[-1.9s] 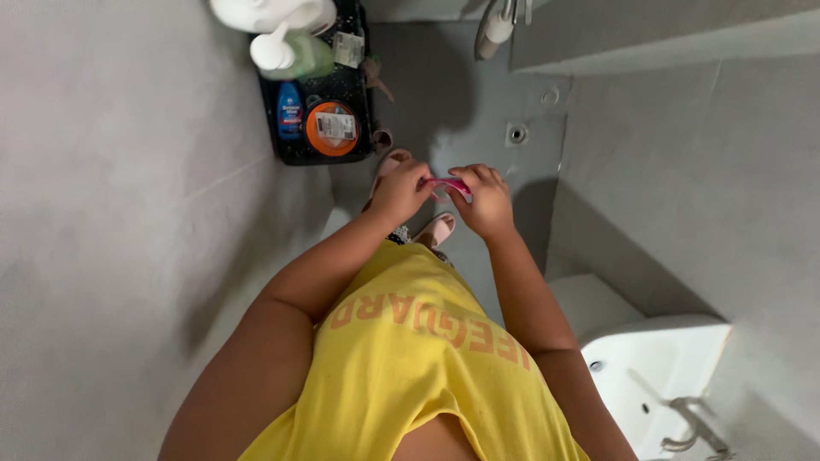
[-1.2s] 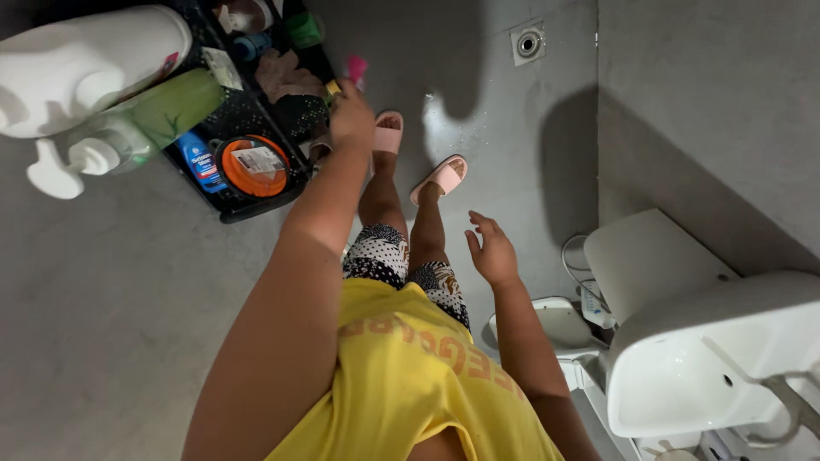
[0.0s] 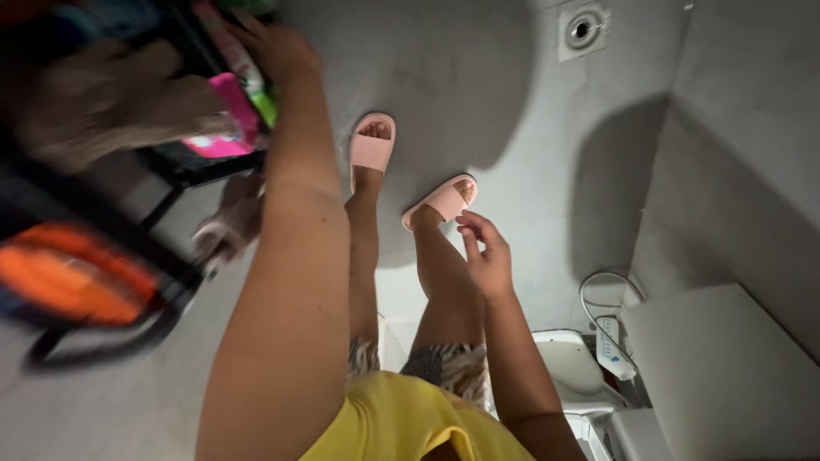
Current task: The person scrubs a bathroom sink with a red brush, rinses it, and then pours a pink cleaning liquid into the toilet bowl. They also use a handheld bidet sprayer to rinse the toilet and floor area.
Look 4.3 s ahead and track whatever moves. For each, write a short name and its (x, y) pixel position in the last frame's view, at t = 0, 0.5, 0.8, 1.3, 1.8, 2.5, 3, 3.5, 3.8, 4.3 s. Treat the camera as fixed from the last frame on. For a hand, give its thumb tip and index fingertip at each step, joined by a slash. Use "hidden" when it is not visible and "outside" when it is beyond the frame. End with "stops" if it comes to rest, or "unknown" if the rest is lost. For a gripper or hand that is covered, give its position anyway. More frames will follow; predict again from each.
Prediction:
green handled scrub pad: (314, 58) (412, 130) (474, 176) outside outside outside outside outside outside outside
left hand: (282, 29)/(252, 16) (287, 35)/(261, 22) (462, 180)/(456, 182) outside outside outside outside outside outside outside
right hand: (466, 230)/(465, 214) (478, 210)/(470, 198) (484, 282)/(494, 261) outside outside outside outside outside outside outside

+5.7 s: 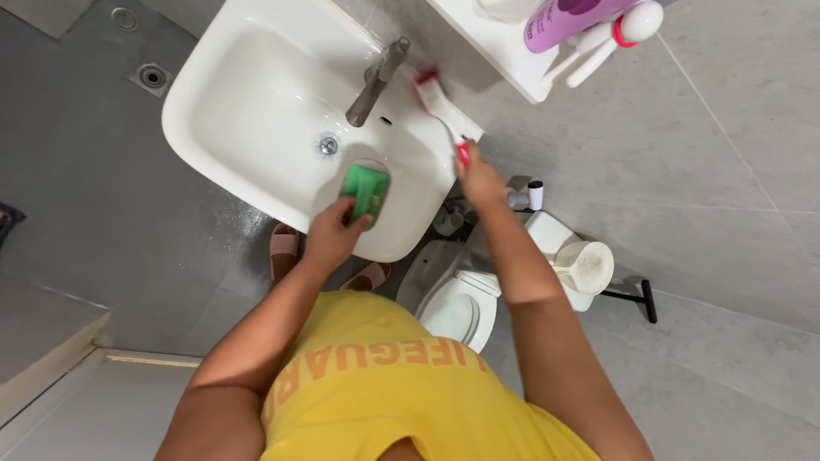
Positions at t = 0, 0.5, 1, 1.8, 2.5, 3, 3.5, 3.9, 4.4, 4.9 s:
green handled scrub pad: (365, 191) (382, 192) (361, 183) (398, 192) (403, 193) (411, 195) (367, 180) (371, 187) stops
red and white scrub brush: (445, 118) (428, 101) (461, 124) (450, 204) (432, 239) (434, 208) (480, 265) (583, 280) (578, 282) (604, 295)
left hand: (370, 218)/(362, 205) (378, 218)/(370, 204) (361, 214)/(355, 201) (396, 217)/(393, 208) (402, 218)/(400, 210) (408, 215)/(408, 207) (364, 192)/(358, 172) (445, 200)/(446, 175) (523, 206)/(518, 185) (530, 202)/(525, 186)
right hand: (462, 167)/(475, 150) (450, 141)/(464, 135) (474, 167)/(488, 161) (459, 253)/(470, 252) (458, 273)/(467, 266) (451, 258)/(462, 255) (478, 302)/(475, 302) (583, 302)/(585, 309) (585, 309)/(570, 306) (601, 323)/(591, 314)

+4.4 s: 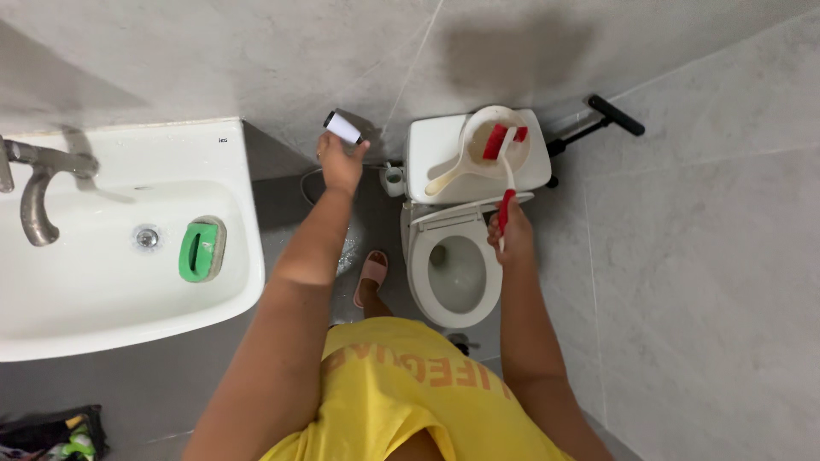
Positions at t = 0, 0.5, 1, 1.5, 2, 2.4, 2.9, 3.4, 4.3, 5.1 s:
red and white scrub brush: (506, 166) (524, 167) (520, 185) (398, 192) (349, 170) (332, 220) (364, 213) (356, 221) (350, 193) (327, 204)
white bidet sprayer with filter and metal hose: (342, 131) (344, 131) (342, 116) (247, 190) (248, 222) (250, 230) (274, 228) (266, 221) (246, 224) (246, 181)
left hand: (365, 146)/(341, 131) (360, 141)/(342, 129) (355, 117)/(341, 107) (227, 142)/(243, 134) (273, 180)/(270, 162) (268, 185)/(273, 168) (306, 190)/(310, 173) (301, 187)/(304, 165) (259, 191)/(266, 169) (274, 163)/(256, 135)
right hand: (510, 200)/(498, 205) (512, 213)/(503, 207) (503, 234)/(498, 218) (412, 221)/(403, 226) (360, 207)/(357, 226) (358, 233)/(354, 250) (378, 240)/(375, 253) (374, 239)/(371, 254) (369, 226)/(372, 238) (337, 242)/(342, 250)

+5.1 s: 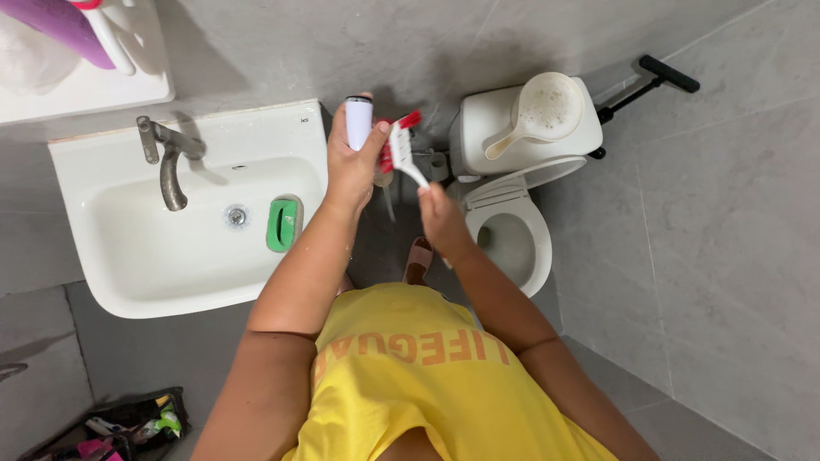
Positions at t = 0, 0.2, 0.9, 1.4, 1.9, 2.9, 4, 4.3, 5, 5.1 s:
red and white scrub brush: (409, 166) (407, 161) (416, 182) (402, 194) (389, 204) (397, 189) (442, 172) (398, 166) (413, 204) (413, 198)
white bidet sprayer with filter and metal hose: (361, 132) (365, 145) (352, 155) (367, 182) (346, 177) (336, 145) (307, 151) (350, 135) (289, 84) (308, 80)
left hand: (377, 120)/(361, 98) (388, 138)/(362, 113) (361, 173)/(367, 128) (381, 196)/(386, 161) (377, 190)/(360, 164) (365, 142)/(341, 134) (318, 113)/(299, 114) (367, 125)/(333, 101) (380, 143)/(378, 137) (390, 142)/(386, 137)
right hand: (419, 200)/(422, 208) (411, 198)/(411, 209) (420, 203)/(419, 218) (409, 208)/(410, 226) (404, 216)/(408, 238) (409, 216)/(408, 237) (426, 198)/(428, 203) (382, 214)/(402, 197) (420, 226)/(419, 239) (423, 226)/(425, 238)

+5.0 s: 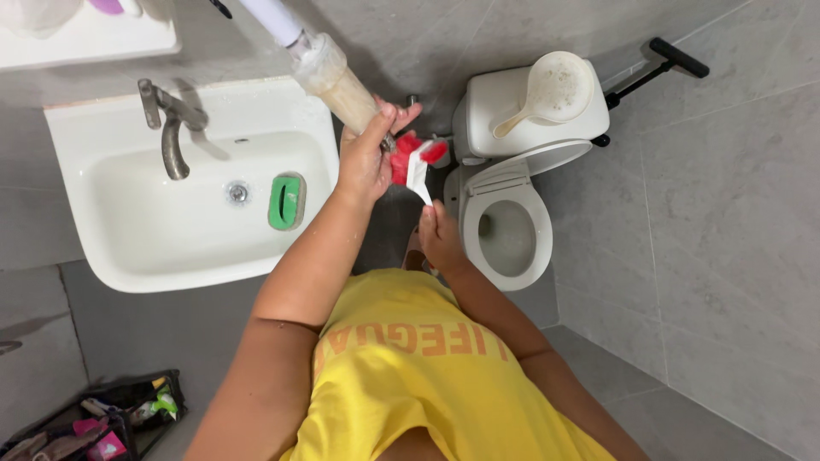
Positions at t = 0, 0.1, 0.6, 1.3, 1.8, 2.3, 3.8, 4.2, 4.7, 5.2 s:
red and white scrub brush: (419, 179) (419, 174) (429, 185) (454, 174) (369, 197) (236, 234) (309, 216) (332, 214) (316, 205) (325, 207)
white bidet sprayer with filter and metal hose: (297, 45) (317, 40) (352, 16) (233, 56) (163, 268) (163, 237) (151, 216) (172, 215) (179, 204) hidden
left hand: (390, 111)/(387, 105) (400, 109)/(396, 105) (427, 114)/(423, 111) (442, 117)/(442, 146) (292, 184)/(312, 178) (183, 216)/(204, 176) (216, 199)/(268, 179) (255, 196)/(291, 182) (245, 186)/(280, 183) (138, 185)/(172, 212)
right hand: (425, 202)/(424, 216) (428, 202)/(430, 215) (436, 202)/(440, 208) (457, 196)/(448, 209) (393, 217)/(390, 214) (291, 247)/(266, 227) (325, 238)/(317, 215) (336, 239)/(330, 214) (335, 233)/(331, 210) (344, 226)/(338, 205)

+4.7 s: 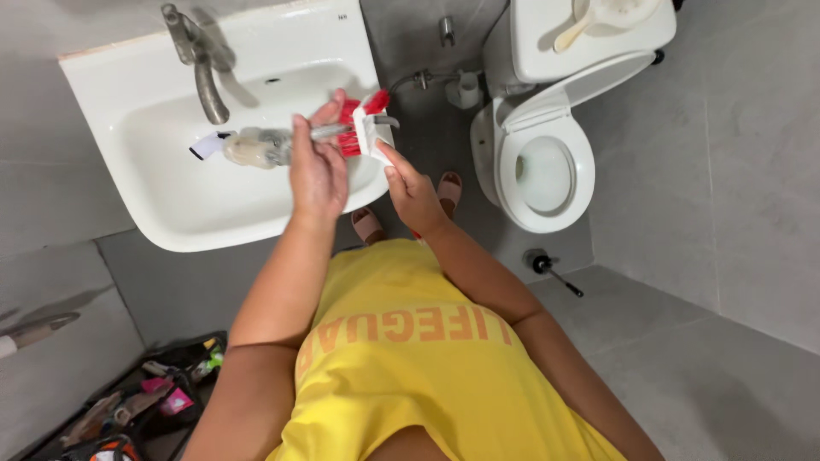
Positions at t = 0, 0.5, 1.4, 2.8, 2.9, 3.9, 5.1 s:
red and white scrub brush: (373, 140) (376, 146) (391, 124) (380, 133) (391, 140) (389, 115) (453, 99)
white bidet sprayer with filter and metal hose: (233, 146) hidden hidden (272, 103) (270, 103) (254, 121) (283, 100)
left hand: (299, 121)/(334, 116) (195, 121)/(233, 151) (187, 128)/(220, 160) (147, 150)/(193, 168) (144, 150)/(189, 168) (210, 149)/(235, 179) (457, 110)/(445, 125)
right hand: (395, 170)/(389, 145) (398, 165)/(389, 143) (402, 147)/(393, 125) (396, 143)/(390, 133) (399, 149)/(392, 138) (396, 113)/(390, 116) (460, 124)/(456, 113)

